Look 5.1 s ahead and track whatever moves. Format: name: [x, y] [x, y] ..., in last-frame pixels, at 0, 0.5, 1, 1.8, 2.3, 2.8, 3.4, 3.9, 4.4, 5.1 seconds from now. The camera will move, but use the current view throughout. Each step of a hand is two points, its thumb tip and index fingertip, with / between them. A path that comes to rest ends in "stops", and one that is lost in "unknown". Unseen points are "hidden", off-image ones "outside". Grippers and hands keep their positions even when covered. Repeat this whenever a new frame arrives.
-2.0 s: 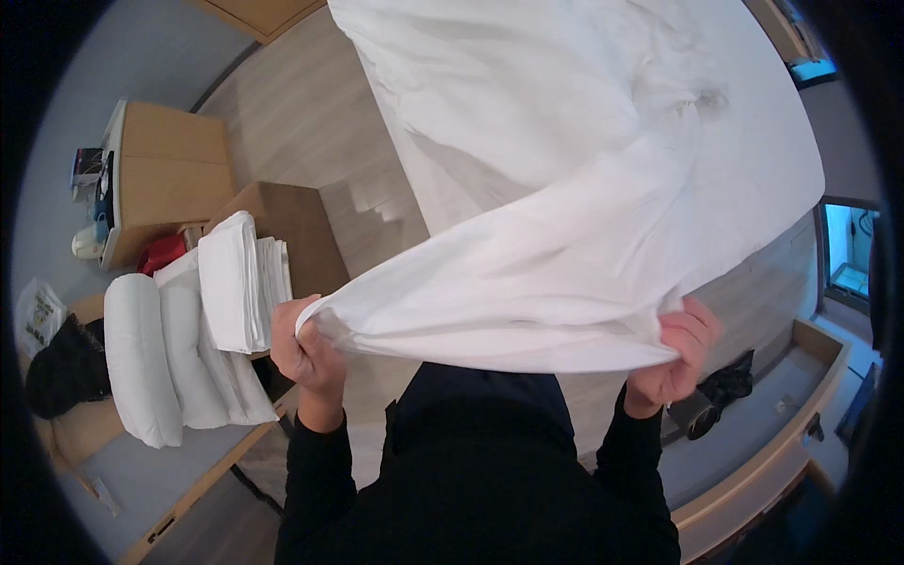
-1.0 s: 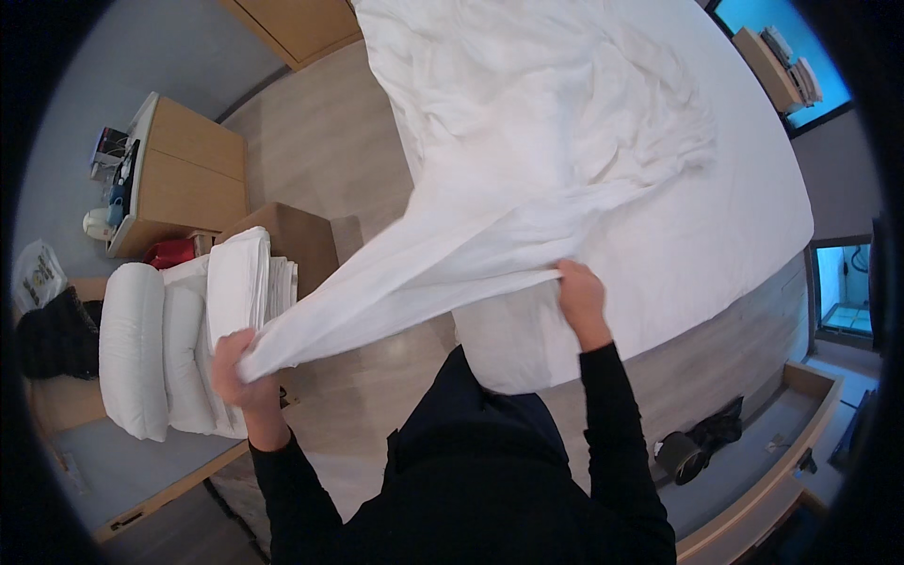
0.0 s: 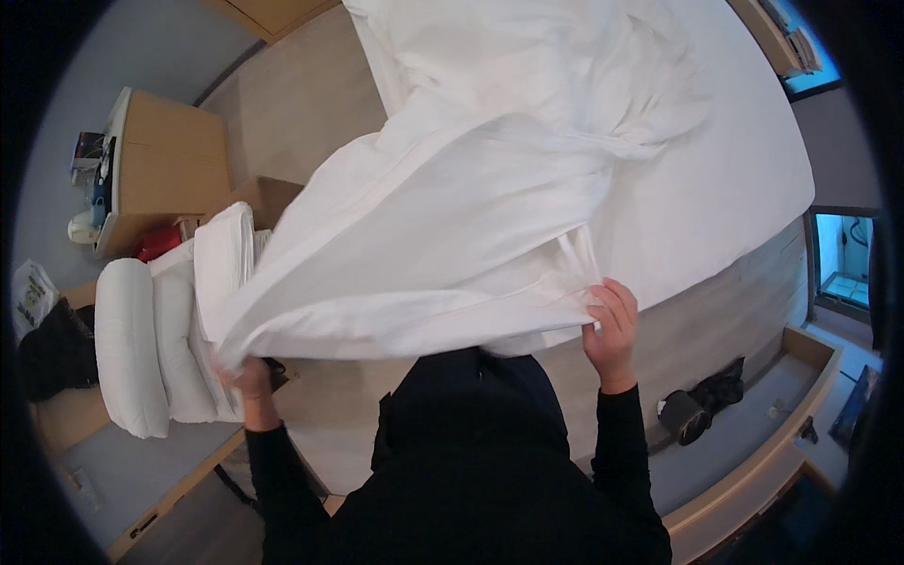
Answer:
white duvet cover: [494, 162] [507, 195] [507, 192] [490, 184] [455, 184] [429, 188] [435, 180] [525, 132] [620, 109] [655, 88]
left hand: [236, 339]/[217, 339] [395, 349]/[394, 342] [396, 363]/[395, 356] [417, 352]/[406, 342] [349, 390]/[332, 392] [361, 401]/[342, 398] [349, 385]/[338, 376] [519, 336]/[519, 314] [547, 365]/[556, 359] [415, 347]/[424, 338]
right hand: [595, 313]/[592, 308] [582, 306]/[579, 295] [530, 303]/[528, 299] [540, 305]/[541, 295] [475, 320]/[469, 308] [468, 249]/[449, 228] [522, 262]/[500, 252] [536, 336]/[525, 325] [586, 335]/[599, 318] [734, 212]/[742, 211]

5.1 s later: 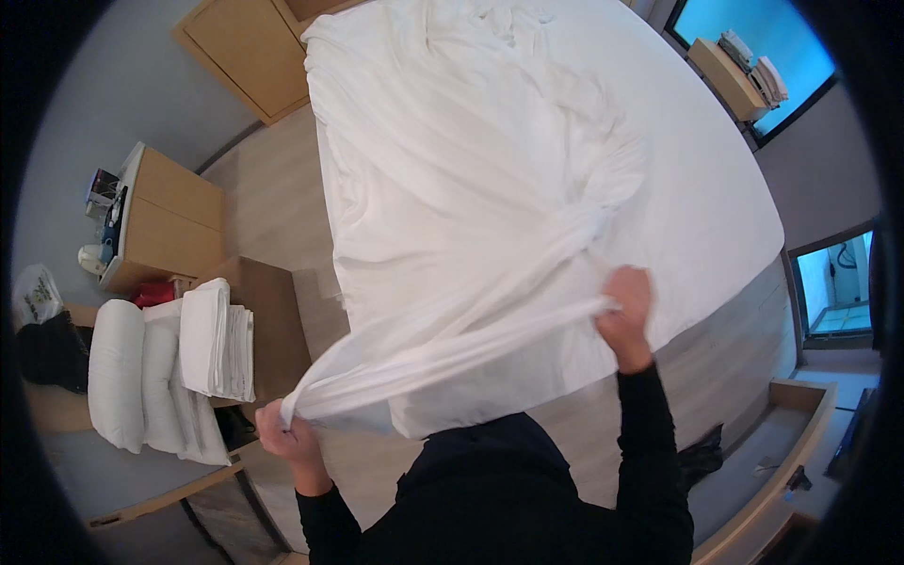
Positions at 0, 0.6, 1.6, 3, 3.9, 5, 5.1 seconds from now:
white duvet cover: [466, 198] [469, 238] [532, 243] [497, 278] [524, 245] [554, 209] [565, 207]
left hand: [279, 406]/[281, 400] [293, 424]/[294, 424] [447, 441]/[444, 437] [528, 378]/[520, 376] [583, 385]/[576, 380] [522, 436]/[521, 446] [516, 440]/[515, 455]
right hand: [603, 298]/[608, 297] [669, 353]/[669, 360] [669, 326]/[671, 322] [600, 330]/[593, 324] [617, 326]/[612, 323] [659, 288]/[661, 285] [670, 269]/[674, 269]

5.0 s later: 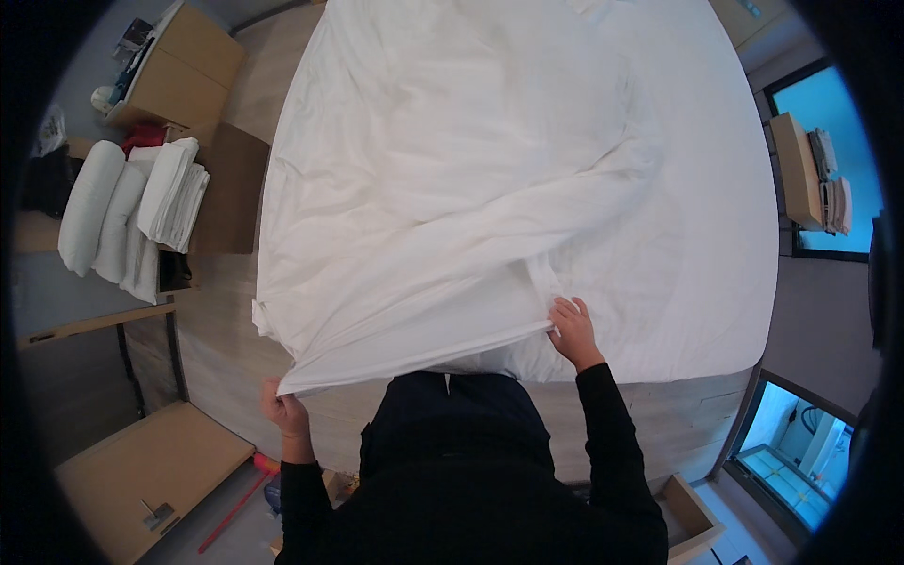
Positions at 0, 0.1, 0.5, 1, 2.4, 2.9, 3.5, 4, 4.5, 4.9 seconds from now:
white duvet cover: [445, 177] [453, 179] [480, 213] [468, 231] [457, 239] [464, 229] [559, 173] [587, 141] [637, 205] [538, 208]
left hand: [284, 380]/[286, 389] [278, 380]/[279, 393] [349, 385]/[348, 384] [420, 382]/[416, 372] [487, 302]/[487, 290] [518, 345]/[511, 339] [559, 379]/[564, 367] [513, 474]/[504, 450] [494, 384]/[495, 375] [479, 399]/[482, 390]
right hand: [553, 323]/[555, 322] [576, 312]/[579, 314] [678, 343]/[679, 332] [616, 344]/[615, 341] [599, 350]/[596, 335] [592, 337]/[597, 332] [611, 309]/[616, 303] [628, 238]/[629, 231] [782, 334]/[787, 326] [662, 357]/[662, 352]

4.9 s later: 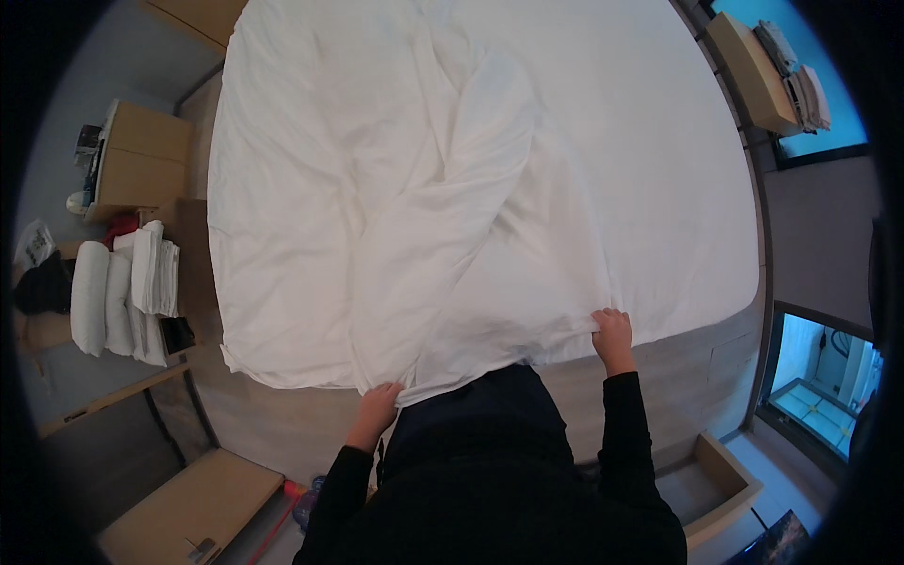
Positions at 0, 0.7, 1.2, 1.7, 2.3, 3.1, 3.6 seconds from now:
white duvet cover: [403, 205] [416, 226] [419, 219] [405, 223] [401, 211] [408, 199] [416, 200]
left hand: [397, 398]/[398, 389] [444, 327]/[437, 312] [413, 317]/[418, 322] [439, 300]/[431, 290] [440, 307]/[443, 312] [437, 296]/[439, 310] [419, 302]/[420, 311]
right hand: [597, 325]/[596, 319] [582, 332]/[581, 316] [584, 324]/[583, 314] [503, 263]/[505, 250] [522, 182]/[524, 171] [551, 198]/[547, 190] [551, 209]/[533, 207]

